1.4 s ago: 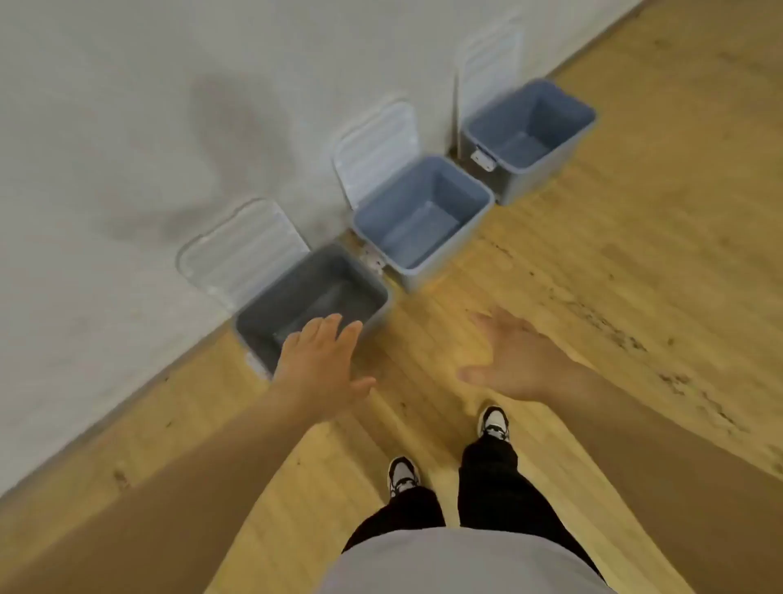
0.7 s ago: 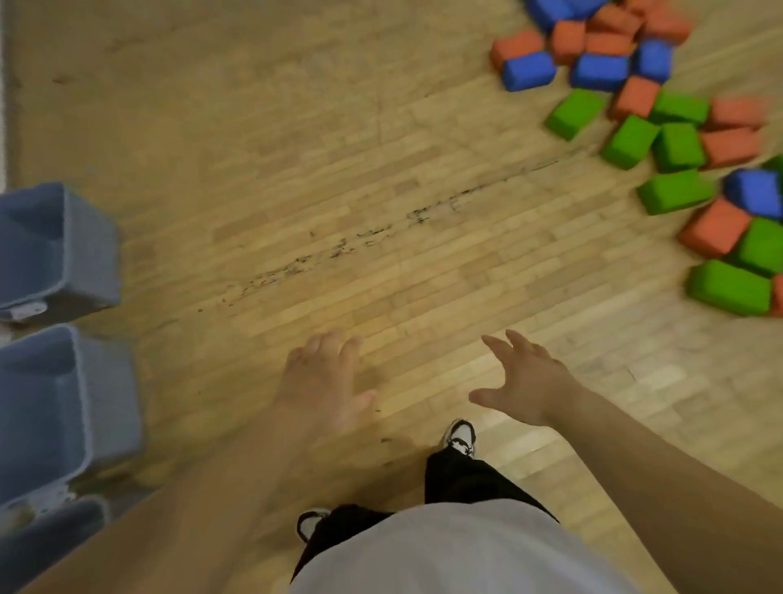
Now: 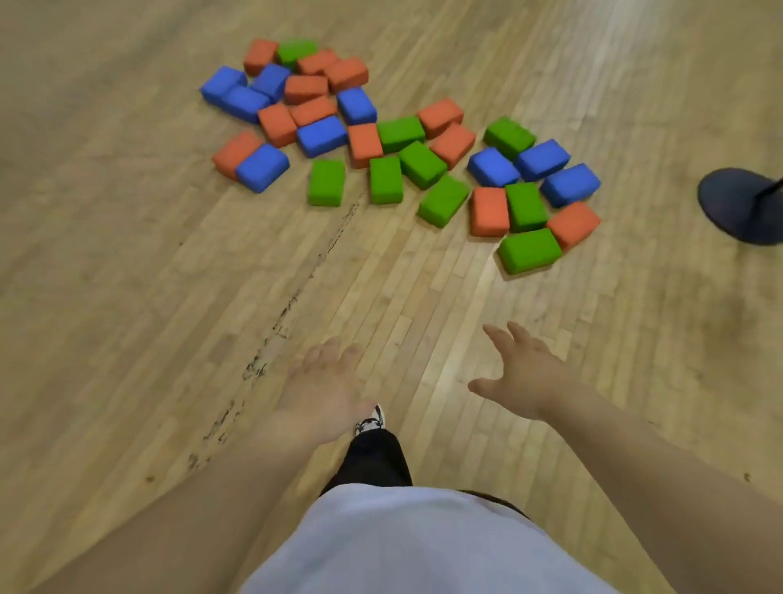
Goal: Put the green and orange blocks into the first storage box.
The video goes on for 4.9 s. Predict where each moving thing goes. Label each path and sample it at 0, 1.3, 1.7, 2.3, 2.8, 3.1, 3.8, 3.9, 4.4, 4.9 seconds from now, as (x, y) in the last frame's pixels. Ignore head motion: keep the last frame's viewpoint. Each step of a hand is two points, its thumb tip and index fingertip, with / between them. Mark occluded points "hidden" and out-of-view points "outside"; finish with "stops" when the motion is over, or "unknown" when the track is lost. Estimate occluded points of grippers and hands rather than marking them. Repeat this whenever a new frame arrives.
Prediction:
green foam block: (529, 251) (529, 251) (529, 251) (533, 251) (532, 230) (540, 199) (543, 196) (543, 196) (563, 197) (621, 198)
orange foam block: (573, 225) (573, 225) (573, 225) (573, 225) (573, 225) (573, 225) (568, 225) (564, 225) (588, 225) (623, 241)
left hand: (378, 394)/(357, 339) (544, 127)/(539, 107) (563, 117)/(561, 102) (524, 245)/(514, 230) (531, 211)/(521, 200) (549, 185)/(547, 169) (558, 179)/(561, 168) (557, 180)/(560, 169) (583, 183)/(590, 172) (651, 186)/(683, 189)
right hand: (469, 381)/(490, 322) (594, 139)/(618, 129) (605, 126)/(622, 123) (545, 249)/(556, 239) (552, 233)/(565, 222) (568, 214)/(578, 205) (578, 212)/(590, 194) (574, 214)/(586, 197) (605, 207)/(628, 203) (651, 218)/(697, 237)

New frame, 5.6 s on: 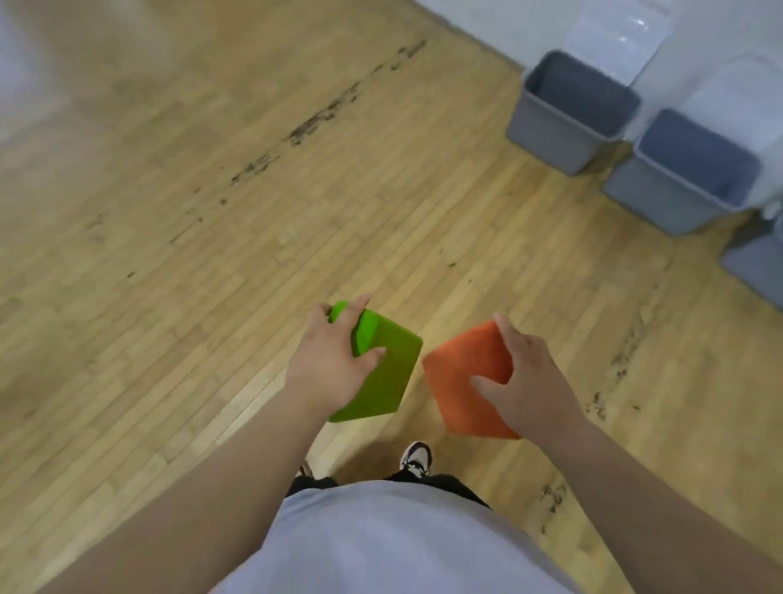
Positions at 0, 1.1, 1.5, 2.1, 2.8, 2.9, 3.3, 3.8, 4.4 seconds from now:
green foam block: (377, 365) (566, 46) outside outside (573, 85) (572, 89) (573, 91) (574, 95) (576, 114)
orange foam block: (469, 380) (614, 105) (692, 26) outside (590, 114) (589, 116) (609, 102) (610, 102) (598, 131)
left hand: (384, 342)/(363, 289) (582, 32)/outside outside outside (578, 84)/(578, 76) (577, 88)/(576, 80) (577, 89)/(576, 81) (573, 95)/(577, 86) (578, 108)/(583, 106)
right hand: (474, 373)/(502, 308) (639, 73)/(679, 60) outside outside (588, 114)/(606, 99) (585, 120)/(604, 101) (611, 97)/(619, 97) (610, 99)/(625, 95) (602, 120)/(612, 114)

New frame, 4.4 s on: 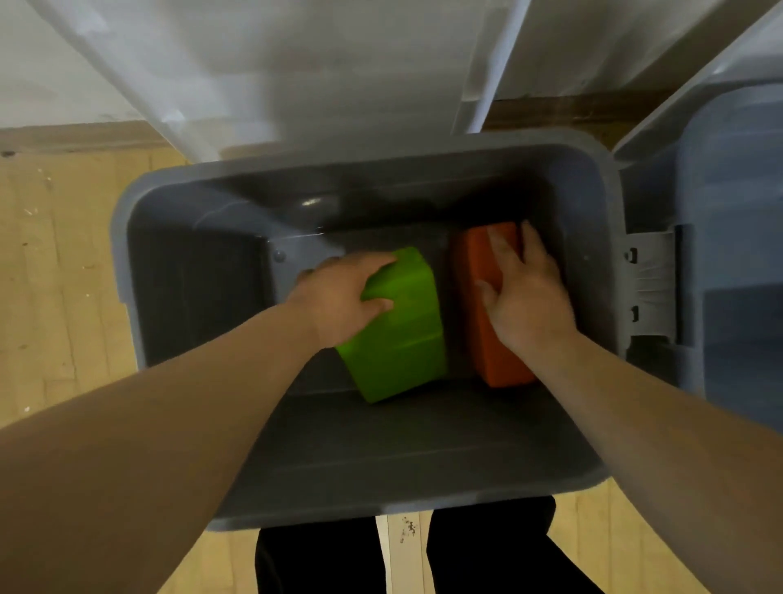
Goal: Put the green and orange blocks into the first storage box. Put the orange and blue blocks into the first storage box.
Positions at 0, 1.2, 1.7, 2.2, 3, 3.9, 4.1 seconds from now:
orange foam block: (492, 304) (546, 350) (546, 350) hidden hidden hidden hidden

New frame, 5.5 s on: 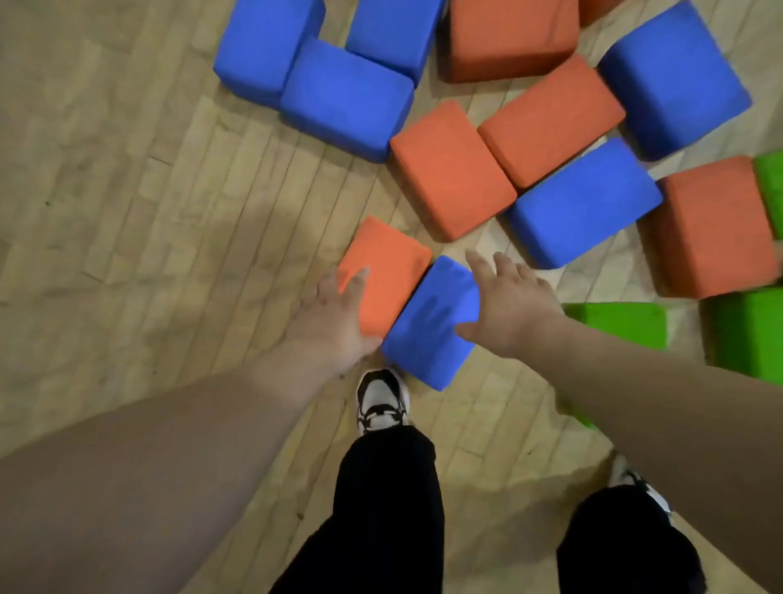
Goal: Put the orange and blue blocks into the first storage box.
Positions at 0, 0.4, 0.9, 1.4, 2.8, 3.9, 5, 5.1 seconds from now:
orange foam block: (383, 274) (380, 285) (393, 331) outside hidden hidden hidden hidden
blue foam block: (434, 322) (433, 329) (471, 392) outside hidden hidden hidden outside
left hand: (382, 338)/(359, 262) (369, 309)/(335, 253) (389, 350)/(357, 296) outside unknown
right hand: (453, 325)/(472, 246) (428, 320)/(445, 246) (477, 375)/(503, 314) outside unknown

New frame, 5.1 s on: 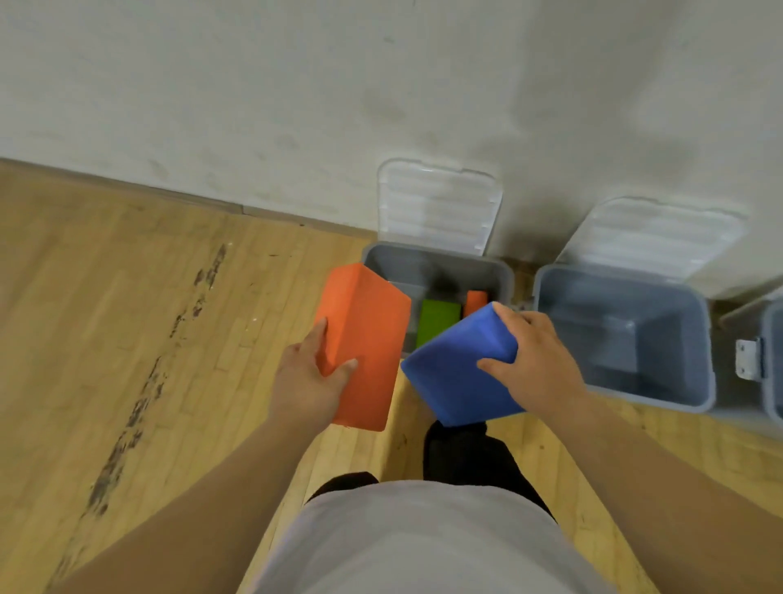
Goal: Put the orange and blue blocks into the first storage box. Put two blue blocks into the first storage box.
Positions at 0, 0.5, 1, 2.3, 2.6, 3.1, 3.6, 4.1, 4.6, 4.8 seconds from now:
orange foam block: (363, 345) (360, 254) (358, 261) (440, 312) (438, 312) (438, 312) (438, 312) (438, 312) hidden hidden
blue foam block: (462, 369) (427, 304) (401, 317) (397, 301) (397, 301) (397, 301) (397, 301) (397, 301) hidden hidden
left hand: (352, 356)/(316, 314) (358, 265)/(336, 242) (350, 273)/(335, 254) (420, 323)/(418, 301) (410, 326)/(413, 303) (407, 320)/(404, 294) (374, 298)/(396, 260) outside/(468, 573) outside outside
right hand: (479, 359)/(498, 303) (431, 278)/(442, 249) (395, 292)/(406, 271) (451, 335)/(459, 314) (442, 332)/(452, 308) (431, 326)/(445, 302) (411, 326)/(457, 319) outside outside outside

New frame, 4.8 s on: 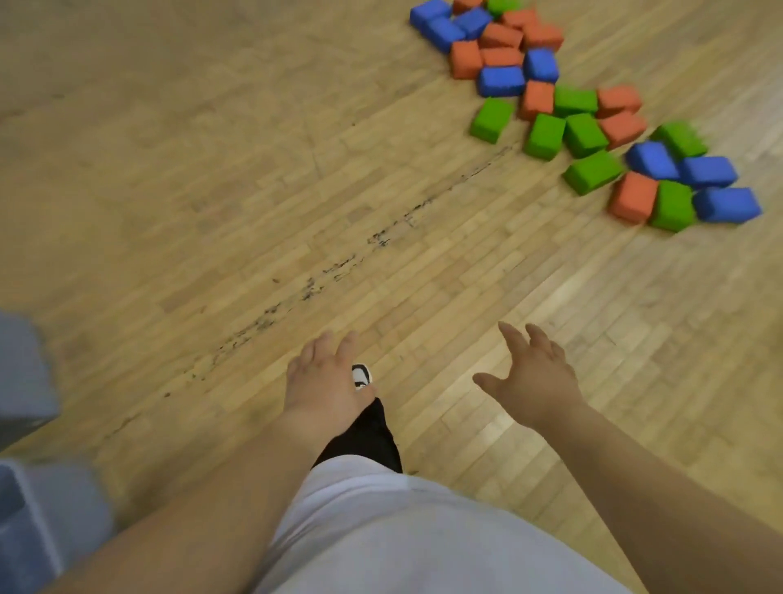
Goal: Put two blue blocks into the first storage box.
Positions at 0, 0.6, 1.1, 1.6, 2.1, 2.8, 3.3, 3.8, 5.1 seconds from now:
blue foam block: (429, 15) (429, 15) (429, 15) (429, 15) (429, 15) (429, 15) (429, 15) (432, 12) outside
blue foam block: (443, 34) (443, 34) (443, 34) (443, 34) (443, 34) (443, 34) (443, 34) (445, 30) outside
left hand: (377, 377)/(351, 324) (367, 153)/(351, 118) (403, 41)/(385, 16) outside outside outside outside (424, 9)/(419, 4) outside
right hand: (474, 372)/(506, 319) (432, 165)/(463, 138) (461, 40)/(480, 22) outside outside outside outside (436, 23)/(443, 14) outside

